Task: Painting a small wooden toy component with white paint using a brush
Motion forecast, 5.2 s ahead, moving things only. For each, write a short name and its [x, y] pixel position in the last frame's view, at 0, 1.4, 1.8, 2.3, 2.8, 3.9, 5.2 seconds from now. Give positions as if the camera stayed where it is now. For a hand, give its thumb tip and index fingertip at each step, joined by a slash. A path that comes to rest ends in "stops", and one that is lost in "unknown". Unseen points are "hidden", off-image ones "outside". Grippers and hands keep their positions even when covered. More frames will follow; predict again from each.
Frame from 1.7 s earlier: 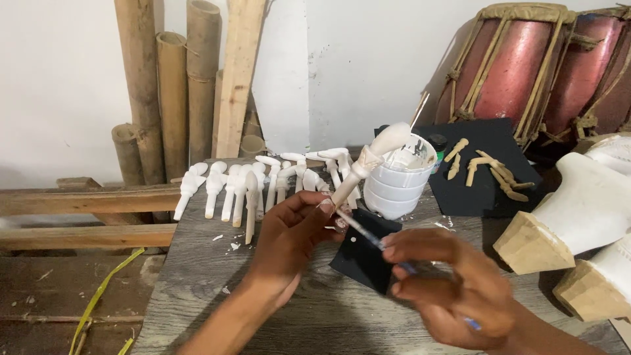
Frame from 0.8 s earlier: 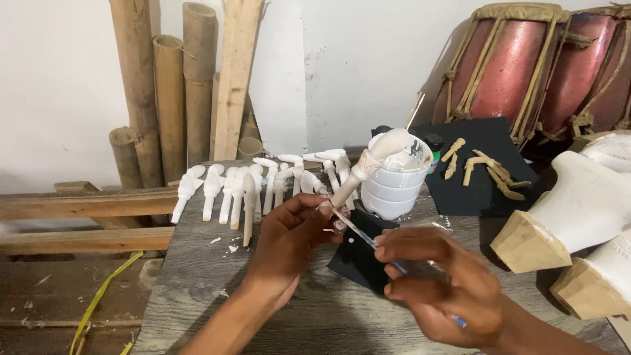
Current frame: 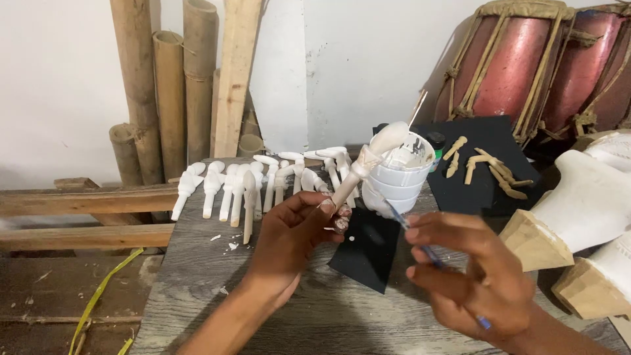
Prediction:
blue-handled paintbrush: [424, 249] [432, 248] [419, 266] [417, 259] [420, 251] [423, 244] [425, 243]
left hand: [329, 208]/[332, 203] [334, 210]/[333, 206] [331, 211]/[330, 204] [335, 208]/[330, 205] [337, 215]/[332, 207] stops
right hand: [423, 259]/[410, 268] [429, 261]/[414, 261] [400, 284]/[405, 249] [403, 284]/[393, 271] [416, 262]/[410, 272] [418, 252]/[413, 267] [417, 250]/[414, 262]

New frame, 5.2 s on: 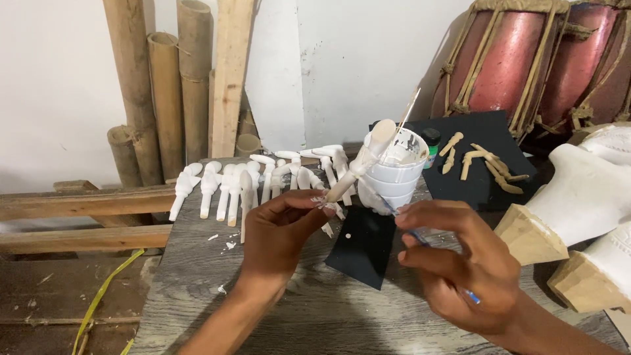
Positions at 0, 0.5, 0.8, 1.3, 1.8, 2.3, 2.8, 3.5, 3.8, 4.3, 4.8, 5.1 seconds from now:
carved wooden puppet arm: [361, 164] [353, 165] [359, 168] [347, 163] [357, 168] [356, 167] [356, 167] [357, 167] [355, 164] [345, 158] [340, 150] [339, 150]
blue-handled paintbrush: [416, 238] [405, 245] [409, 243] [390, 254] [408, 243] [423, 239] [440, 235] [418, 247] [397, 257] [436, 127] [396, 130] [394, 130]
left hand: [330, 213]/[321, 203] [332, 215]/[324, 186] [335, 221]/[327, 200] [335, 217]/[324, 209] [338, 217]/[326, 210] [332, 212]/[324, 208] [330, 211]/[324, 207] [334, 214]/[329, 210] [335, 215]/[333, 211] [324, 202]/[317, 199] [321, 197]/[312, 193] [318, 198]/[310, 194]
right hand: [408, 245]/[405, 256] [402, 253]/[399, 269] [404, 254]/[402, 265] [391, 266]/[387, 281] [405, 252]/[405, 266] [416, 245]/[415, 257] [435, 240]/[425, 252] [415, 258]/[404, 264] [395, 270]/[393, 279] [427, 146]/[427, 130] [391, 148]/[404, 144] [388, 150]/[392, 142]

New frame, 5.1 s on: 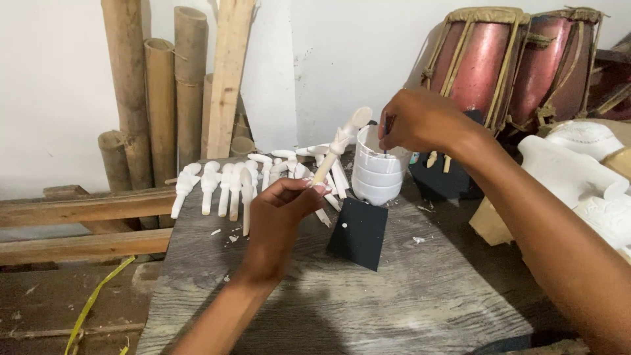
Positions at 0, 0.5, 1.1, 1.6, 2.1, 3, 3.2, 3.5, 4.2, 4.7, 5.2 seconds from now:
carved wooden puppet arm: [339, 145] [337, 145] [338, 147] [333, 146] [331, 146] [341, 150] [342, 152] [346, 151] [348, 151] [360, 161] [348, 154]
blue-handled paintbrush: [386, 128] [455, 112] [404, 127] [391, 129] [456, 111] [461, 132] [469, 126] [464, 130] [485, 133] [421, 195] [383, 224]
left hand: [322, 189]/[313, 186] [323, 187]/[319, 188] [327, 190]/[320, 190] [322, 188]/[316, 189] [317, 188]/[312, 189] [326, 192]/[316, 195] [323, 196]/[315, 197] [328, 192]/[322, 194] [329, 190]/[324, 196] [337, 201]/[330, 201] [331, 197]/[321, 198]
right hand: [381, 146]/[385, 139] [458, 107]/[468, 104] [405, 141]/[402, 133] [385, 141]/[388, 140] [468, 102]/[472, 105] [461, 121]/[477, 124] [470, 116]/[483, 119] [469, 118]/[482, 119] [502, 125]/[510, 126] [416, 197]/[422, 193] [404, 236]/[377, 236]

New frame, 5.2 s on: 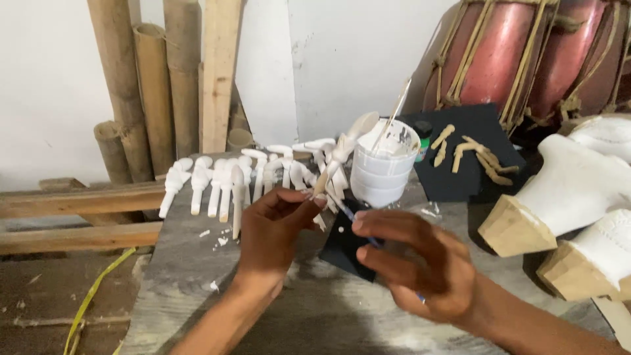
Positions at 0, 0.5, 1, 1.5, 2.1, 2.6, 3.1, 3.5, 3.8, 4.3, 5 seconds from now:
blue-handled paintbrush: [373, 240] [377, 235] [366, 241] [391, 241] [377, 244] [397, 229] [368, 247] [388, 226] [391, 236] [372, 243] [371, 246]
right hand: [398, 253]/[365, 254] [388, 243]/[364, 252] [355, 260]/[352, 262] [380, 254]/[371, 255] [377, 257]/[368, 268] [404, 252]/[384, 250] [370, 269]/[360, 271] [381, 244]/[370, 254] [384, 248]/[368, 258] [371, 267]/[366, 272] [374, 268]/[363, 274]

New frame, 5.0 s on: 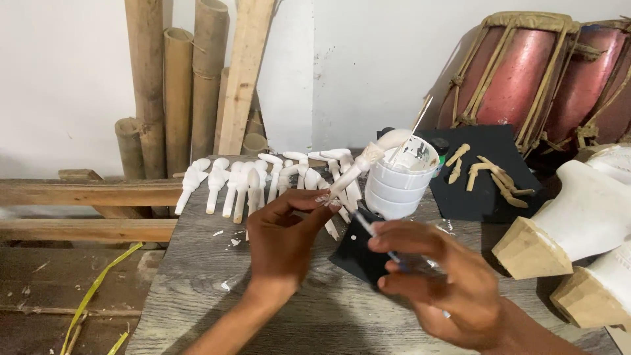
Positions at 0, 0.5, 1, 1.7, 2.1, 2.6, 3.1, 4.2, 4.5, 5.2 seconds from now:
blue-handled paintbrush: [390, 254] [403, 252] [398, 251] [389, 258] [388, 258] [388, 257] [411, 260] [374, 276] [377, 273] [410, 250]
left hand: [336, 207]/[327, 203] [331, 203]/[325, 201] [332, 203]/[325, 205] [329, 198]/[323, 201] [328, 198]/[327, 193] [323, 198]/[330, 197] [322, 199]/[329, 195] [325, 199]/[330, 199] [327, 200]/[330, 198] [331, 203]/[330, 199]
right hand: [392, 277]/[382, 281] [397, 259]/[388, 266] [398, 268]/[386, 275] [393, 277]/[383, 282] [386, 274]/[376, 278] [396, 279]/[383, 284] [409, 273]/[399, 279] [383, 299]/[372, 300] [381, 292]/[378, 294] [406, 258]/[401, 270]

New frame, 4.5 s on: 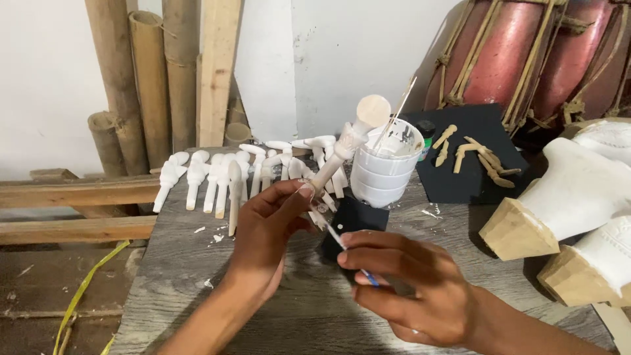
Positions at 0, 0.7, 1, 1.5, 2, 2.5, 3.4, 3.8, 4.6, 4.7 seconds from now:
carved wooden puppet arm: [346, 147] [354, 151] [366, 159] [368, 159] [370, 164] [355, 154] [348, 145] [346, 143] [355, 150] [352, 150]
blue-handled paintbrush: [360, 267] [394, 242] [401, 237] [402, 242] [393, 245] [409, 241] [373, 261] [400, 246] [382, 251] [380, 249]
right hand: [365, 288]/[361, 290] [390, 250]/[384, 264] [397, 248]/[392, 265] [408, 250]/[397, 276] [398, 255]/[394, 280] [406, 261]/[393, 261] [362, 291]/[368, 286] [390, 259]/[381, 261] [381, 264]/[372, 271] [377, 270]/[369, 272]

